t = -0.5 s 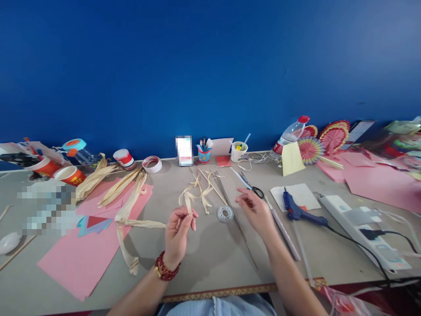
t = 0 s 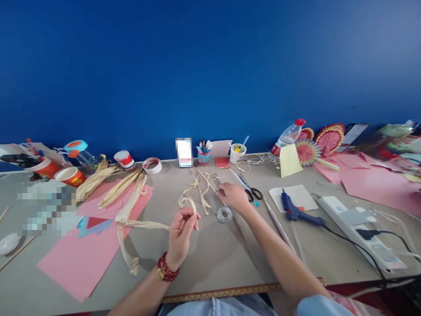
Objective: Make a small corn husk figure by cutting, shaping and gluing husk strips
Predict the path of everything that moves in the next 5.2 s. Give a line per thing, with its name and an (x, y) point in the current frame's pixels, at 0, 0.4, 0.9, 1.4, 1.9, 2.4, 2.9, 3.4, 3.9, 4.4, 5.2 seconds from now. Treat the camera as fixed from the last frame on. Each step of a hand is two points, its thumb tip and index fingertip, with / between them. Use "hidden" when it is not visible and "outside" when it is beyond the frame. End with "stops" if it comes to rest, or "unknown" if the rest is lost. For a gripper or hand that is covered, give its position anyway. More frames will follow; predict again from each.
narrow curled corn husk strip: (190, 202) (191, 203) (192, 201) (194, 202) (196, 212) (201, 218) (203, 220) (206, 224) (210, 221) (217, 212) (205, 211)
thin wooden stick: (212, 186) (212, 184) (231, 191) (219, 222) (221, 224) hidden hidden hidden (233, 230) (250, 221) hidden
left hand: (193, 216)/(194, 216) (193, 217)/(195, 217) (192, 216)/(194, 215) (194, 214)/(194, 213) (201, 216)/(197, 216) (206, 221)/(204, 222) (205, 222)/(205, 227) (205, 227)/(206, 229) (203, 224)/(202, 229) (201, 220)/(200, 226) (200, 218)/(199, 219)
right hand: (220, 192)/(221, 193) (221, 188)/(219, 186) (242, 197)/(237, 195) (230, 227)/(222, 227) (218, 223)/(212, 226) (208, 219)/(210, 235) (208, 221)/(214, 236) (209, 222)/(213, 239) (217, 213)/(220, 233) (242, 198)/(245, 217) (210, 218)/(210, 230)

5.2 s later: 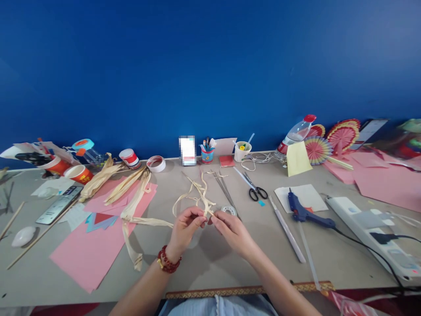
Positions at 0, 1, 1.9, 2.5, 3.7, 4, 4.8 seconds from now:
narrow curled corn husk strip: (207, 210) (220, 212) (204, 204) (202, 203) (195, 203) stops
thin wooden stick: hidden (249, 226) (236, 201) (227, 200) stops
black-handled scissors: (255, 189) (255, 189) (255, 189) (253, 188) (204, 225) (203, 225) (209, 229)
left hand: (203, 217)/(202, 217) (208, 222)/(205, 226) (203, 220)/(203, 225) (204, 217)/(203, 218) (197, 212)/(195, 216) (198, 214)/(197, 216) (198, 212)/(197, 212)
right hand: (212, 217)/(213, 229) (232, 201)/(245, 222) (219, 194)/(219, 189) (256, 194)/(259, 191) (210, 236)/(208, 231) (206, 236)/(205, 234) (215, 243)/(214, 238)

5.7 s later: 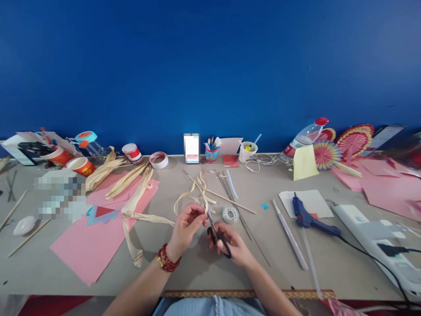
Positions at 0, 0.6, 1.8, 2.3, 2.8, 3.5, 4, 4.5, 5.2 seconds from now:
left hand: (205, 215)/(203, 214) (204, 215)/(202, 215) (204, 215)/(202, 216) (204, 215)/(202, 216) (203, 215)/(201, 215) (203, 214)/(201, 214) (200, 212)/(199, 211) (197, 211)/(198, 210) (196, 211)/(197, 209)
right hand: (219, 243)/(214, 239) (213, 240)/(211, 239) (212, 237)/(212, 239) (212, 236)/(211, 240) (213, 236)/(213, 240) (212, 235)/(213, 240) (212, 236)/(213, 240) (212, 236)/(213, 240) (212, 241)/(212, 243)

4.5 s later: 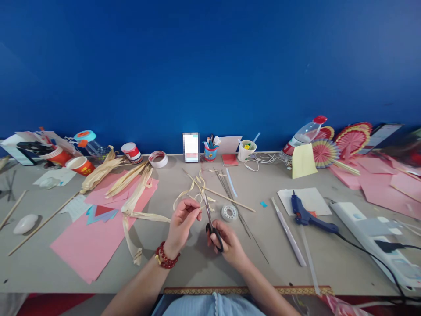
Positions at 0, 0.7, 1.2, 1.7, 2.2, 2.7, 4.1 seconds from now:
narrow curled corn husk strip: (198, 197) (197, 196) (197, 196) (194, 198) (199, 203) (196, 209) (189, 227)
black-handled scissors: (210, 226) (209, 228) (209, 228) (220, 231) (217, 202) (222, 197) (207, 231)
left hand: (196, 209)/(197, 208) (195, 208)/(196, 207) (197, 211)/(198, 210) (197, 212)/(199, 211) (204, 219)/(211, 219) (207, 215)/(208, 216) (197, 206)/(198, 209)
right hand: (211, 233)/(212, 238) (211, 238)/(211, 240) (210, 238)/(211, 240) (214, 238)/(216, 234) (212, 210)/(218, 204) (209, 206)/(217, 204) (205, 241)/(208, 244)

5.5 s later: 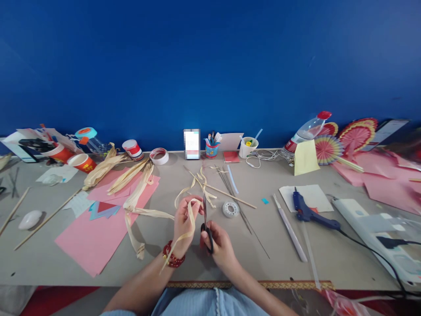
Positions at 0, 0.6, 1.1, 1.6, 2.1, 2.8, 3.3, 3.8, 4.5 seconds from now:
black-handled scissors: (206, 226) (215, 228) (216, 227) (216, 226) (216, 226) (219, 227) (223, 225) stops
left hand: (199, 203)/(201, 201) (207, 208)/(206, 213) stops
right hand: (203, 231)/(207, 237) (213, 236)/(220, 237) (214, 235)/(222, 236) (214, 233)/(222, 234) (214, 234)/(223, 234) (216, 238)/(226, 236) (218, 235)/(230, 232) stops

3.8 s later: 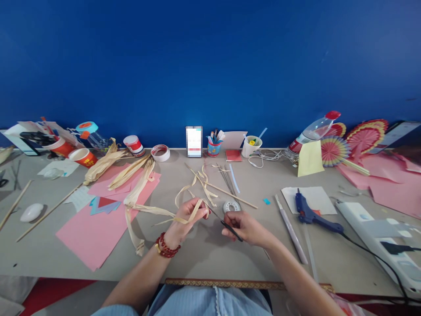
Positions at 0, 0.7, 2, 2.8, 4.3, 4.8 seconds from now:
narrow curled corn husk strip: (189, 219) (190, 219) (187, 216) (184, 215) (193, 227) (184, 218)
black-handled scissors: (224, 222) (224, 222) (223, 223) (224, 226) (221, 212) (224, 203)
right hand: (220, 234)/(232, 231) (221, 233)/(233, 231) (219, 232)/(231, 231) (222, 241)/(227, 233) (217, 219)/(222, 213) (218, 212)/(223, 206)

